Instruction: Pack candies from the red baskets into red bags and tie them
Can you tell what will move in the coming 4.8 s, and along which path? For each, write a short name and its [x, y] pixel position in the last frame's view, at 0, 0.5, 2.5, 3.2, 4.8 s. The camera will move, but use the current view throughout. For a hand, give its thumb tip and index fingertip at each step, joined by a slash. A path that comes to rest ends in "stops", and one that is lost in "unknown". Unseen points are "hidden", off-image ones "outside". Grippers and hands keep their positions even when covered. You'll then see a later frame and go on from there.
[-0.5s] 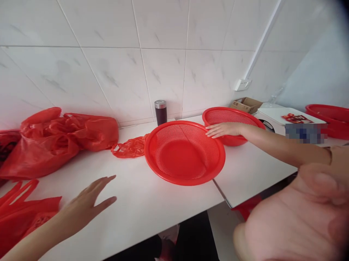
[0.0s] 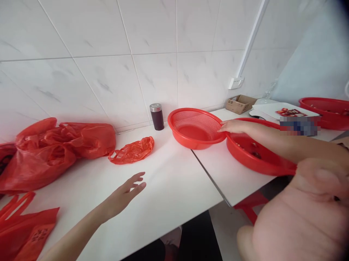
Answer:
small red plastic bag: [132, 152] [132, 152] [141, 188] [142, 194] [157, 202]
left hand: [145, 182]/[145, 173] [129, 178]/[128, 169] [110, 208]/[116, 194] [107, 230]/[117, 214] [126, 199]/[128, 187]

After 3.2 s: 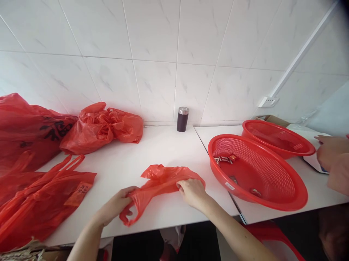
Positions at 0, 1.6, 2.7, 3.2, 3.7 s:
small red plastic bag: [162, 183] [176, 194] [183, 197] [181, 194] [180, 192]
handful of red wrapped candies: [225, 159] [220, 158] [179, 185] [179, 189] [179, 189]
left hand: [136, 201]/[142, 192] [152, 182]/[152, 173] [160, 190]/[160, 169] [154, 189]/[148, 170] [152, 193]/[143, 173]
right hand: [185, 189]/[180, 191] [217, 164]/[220, 151] [186, 185]/[184, 179] [237, 178]/[234, 163] unknown

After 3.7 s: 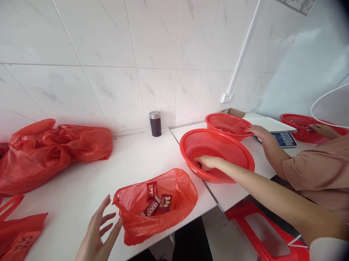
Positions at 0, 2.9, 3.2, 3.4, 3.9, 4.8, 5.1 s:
small red plastic bag: [156, 204] [113, 196] [115, 197] [110, 194] [101, 207] [53, 215] [112, 187]

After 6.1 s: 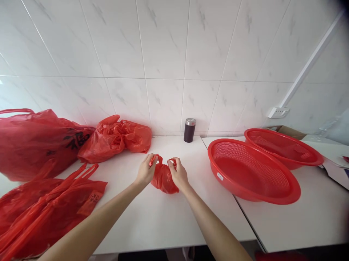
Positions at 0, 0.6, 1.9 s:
left hand: [157, 157]/[160, 163] [159, 167]/[157, 168] [147, 164]/[144, 163]
right hand: [171, 162]/[171, 160] [182, 173]/[178, 173] [191, 166]/[192, 174]

